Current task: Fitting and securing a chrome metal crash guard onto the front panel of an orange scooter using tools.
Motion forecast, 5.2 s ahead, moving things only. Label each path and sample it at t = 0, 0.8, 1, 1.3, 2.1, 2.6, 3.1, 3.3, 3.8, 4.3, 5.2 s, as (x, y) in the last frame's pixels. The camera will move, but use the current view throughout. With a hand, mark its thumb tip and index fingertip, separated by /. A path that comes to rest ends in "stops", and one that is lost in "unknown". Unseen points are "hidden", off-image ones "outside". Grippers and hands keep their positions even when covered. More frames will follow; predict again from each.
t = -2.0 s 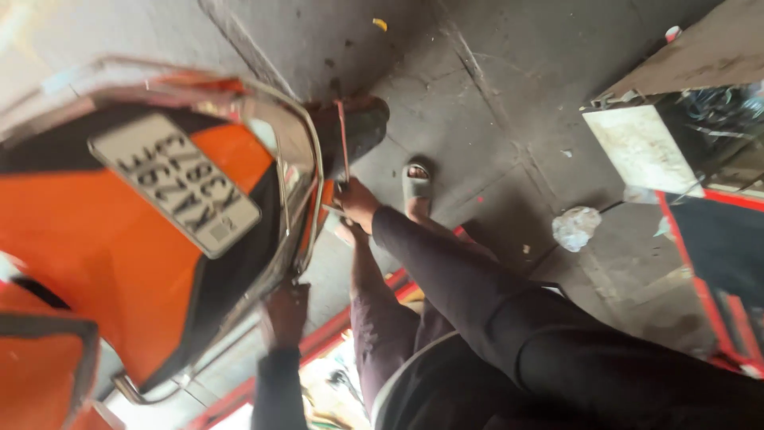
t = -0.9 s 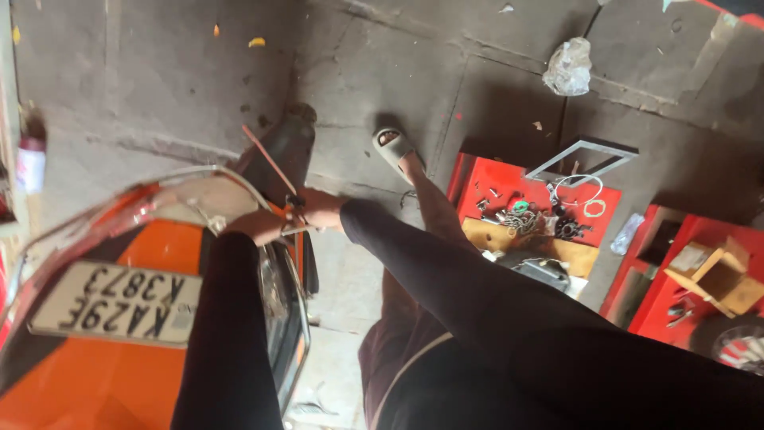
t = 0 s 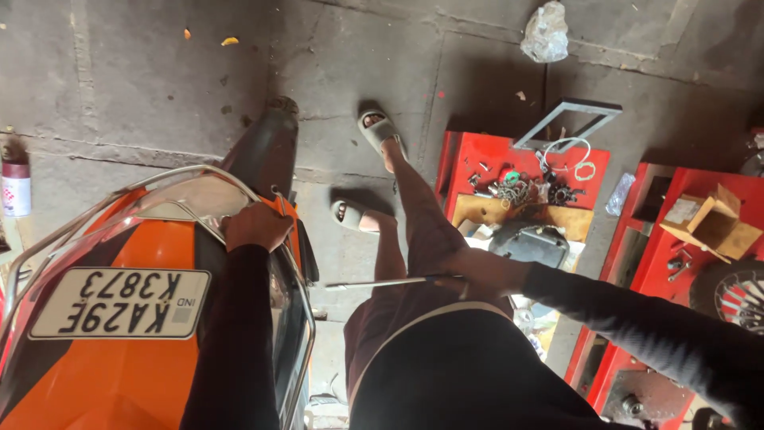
T-handle socket wrench: (394, 282) (398, 285) (397, 280) (396, 271) (386, 270) (396, 272) (389, 270) (393, 265) (390, 265) (401, 269) (388, 268)
right hand: (439, 286)/(431, 280) (443, 296)/(428, 283) (448, 290)/(427, 274) (448, 278)/(426, 265) (433, 251)/(432, 264) (464, 269)/(453, 245) (463, 283)/(442, 258) (443, 260)/(440, 253) (430, 233)/(431, 252) (472, 246)/(461, 224) (435, 258)/(437, 257)

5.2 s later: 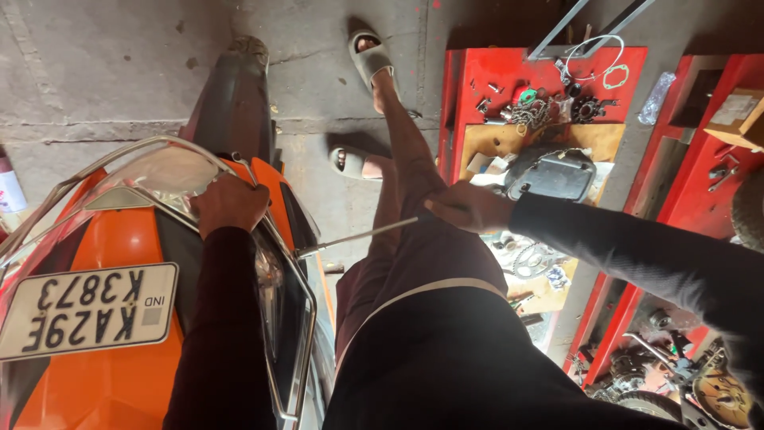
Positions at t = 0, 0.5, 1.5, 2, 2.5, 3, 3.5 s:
T-handle socket wrench: (376, 232) (387, 227) (385, 229) (392, 232) (388, 227) (391, 231) (408, 234)
left hand: (260, 192)/(245, 202) (260, 190)/(249, 200) (265, 193)/(251, 204) (265, 189)/(238, 188) (266, 191)/(247, 195) (269, 192)/(244, 192) (269, 194)/(249, 201)
right hand: (429, 213)/(432, 212) (459, 183)/(465, 162) (435, 223)/(435, 207) (438, 198)/(444, 187) (445, 170)/(439, 181) (449, 210)/(465, 188) (474, 208)/(481, 159)

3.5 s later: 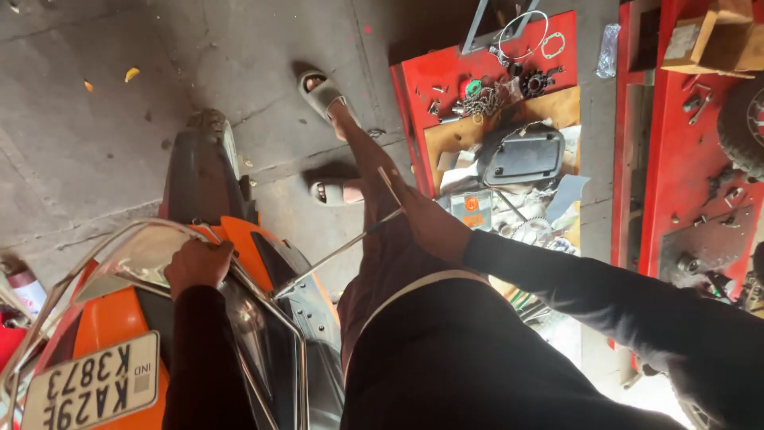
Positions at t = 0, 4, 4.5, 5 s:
T-handle socket wrench: (345, 247) (344, 245) (356, 250) (339, 270)
right hand: (400, 208)/(392, 164) (383, 214)/(398, 223) (399, 238)/(400, 245) (414, 249)/(380, 236)

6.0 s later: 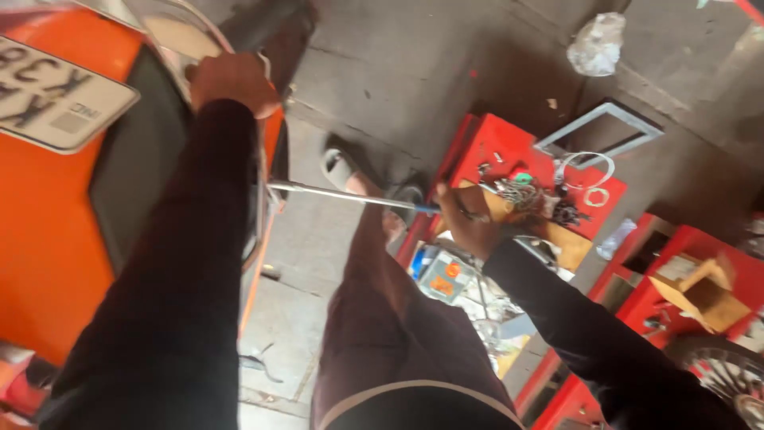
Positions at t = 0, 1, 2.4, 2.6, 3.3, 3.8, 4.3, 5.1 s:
T-handle socket wrench: (372, 201) (392, 200) (382, 177) (374, 182) (399, 200) (393, 191) (388, 192) (383, 188)
left hand: (252, 79)/(241, 62) (271, 83)/(250, 76) (270, 70)/(240, 77) (268, 73)/(240, 82) (277, 81)/(242, 87) (277, 78)/(244, 86) stops
right hand: (446, 180)/(442, 159) (452, 225)/(440, 225) (434, 164)/(430, 193) (431, 182)/(427, 212) (448, 224)/(443, 217) (445, 213)/(446, 208) (447, 213)/(437, 199) (434, 210)/(446, 200)

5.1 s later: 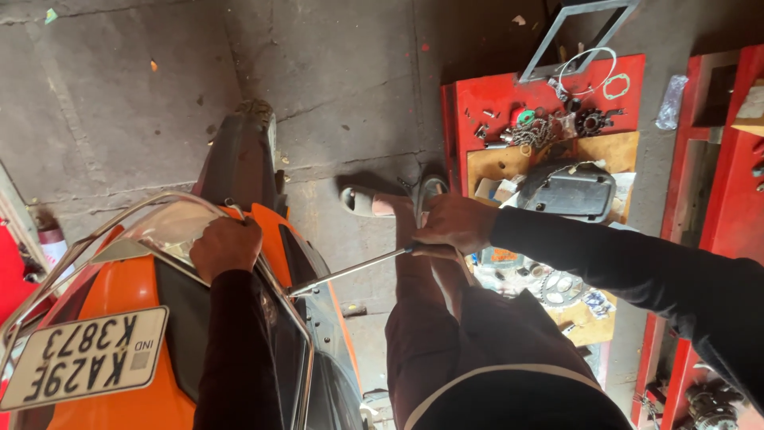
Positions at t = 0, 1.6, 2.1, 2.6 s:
T-handle socket wrench: (368, 264) outside outside outside
left hand: (250, 219)/(237, 234) (234, 210)/(240, 224) (246, 232)/(258, 250) (288, 264)/(297, 243)
right hand: (419, 257)/(425, 241) outside unknown

